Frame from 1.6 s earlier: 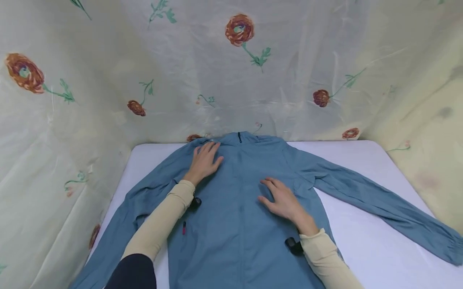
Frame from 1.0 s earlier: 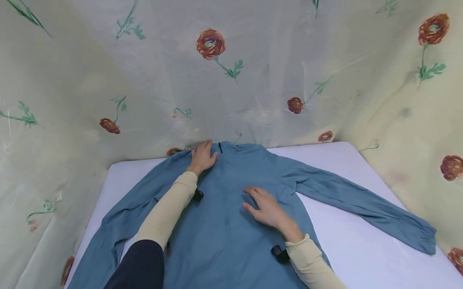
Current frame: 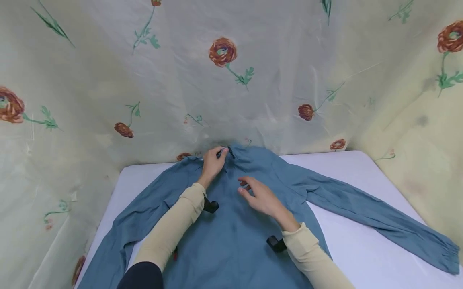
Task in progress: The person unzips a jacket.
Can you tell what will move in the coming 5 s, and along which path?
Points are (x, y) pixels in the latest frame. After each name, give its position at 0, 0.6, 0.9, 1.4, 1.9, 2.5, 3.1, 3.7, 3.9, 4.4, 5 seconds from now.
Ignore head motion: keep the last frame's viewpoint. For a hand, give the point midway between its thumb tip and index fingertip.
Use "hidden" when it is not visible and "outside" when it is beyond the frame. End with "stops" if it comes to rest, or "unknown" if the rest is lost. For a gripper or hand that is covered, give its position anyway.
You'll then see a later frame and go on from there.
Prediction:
left hand: (237, 149) (238, 149) (235, 149) (236, 150) (233, 147) (232, 147) (232, 145) (230, 144) (229, 143) (225, 141) (234, 159)
right hand: (246, 181) (240, 150) (238, 152) (239, 155) (237, 155) (237, 158) (238, 159) (237, 162) (237, 163) stops

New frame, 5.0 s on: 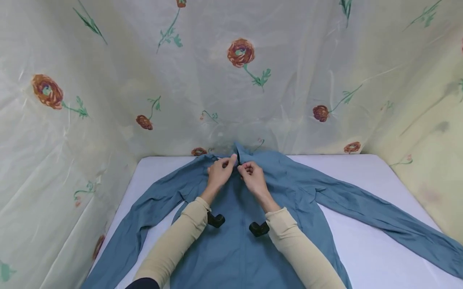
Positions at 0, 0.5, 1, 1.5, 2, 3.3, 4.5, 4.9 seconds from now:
left hand: (245, 158) (246, 154) (244, 153) (244, 152) (242, 151) stops
right hand: (248, 166) (246, 168) (245, 170) (246, 172) (245, 176) (245, 181) (245, 188) (245, 189)

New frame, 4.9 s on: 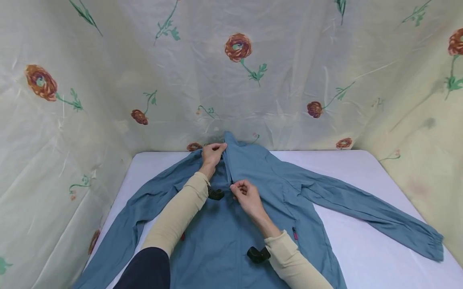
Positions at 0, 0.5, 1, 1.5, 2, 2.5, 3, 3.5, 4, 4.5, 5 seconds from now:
right hand: (241, 184) (243, 187) (244, 190) (246, 192) (246, 191) (242, 188) (243, 189) (243, 192) (243, 197) (242, 201) (240, 205)

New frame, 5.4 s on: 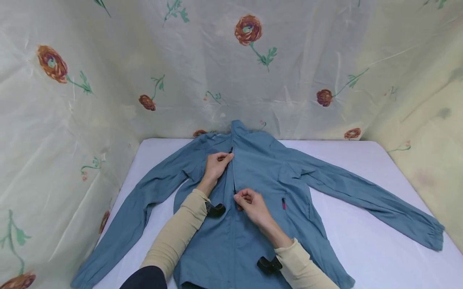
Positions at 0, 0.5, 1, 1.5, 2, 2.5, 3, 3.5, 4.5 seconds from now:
right hand: (244, 194) (243, 196) (243, 198) (243, 203) (244, 207) (244, 210) (244, 210) (244, 203) (246, 207)

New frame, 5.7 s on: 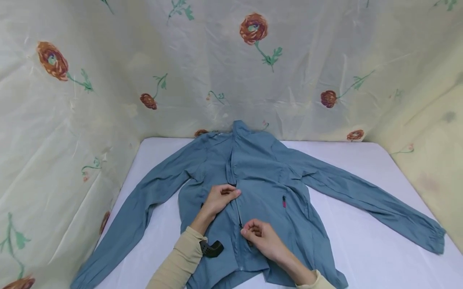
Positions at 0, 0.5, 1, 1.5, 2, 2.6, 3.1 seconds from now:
left hand: (248, 188) (247, 188) (245, 187) (241, 185) (235, 179) (236, 181) unknown
right hand: (250, 225) (250, 228) (251, 230) (252, 234) (253, 245) (258, 248) unknown

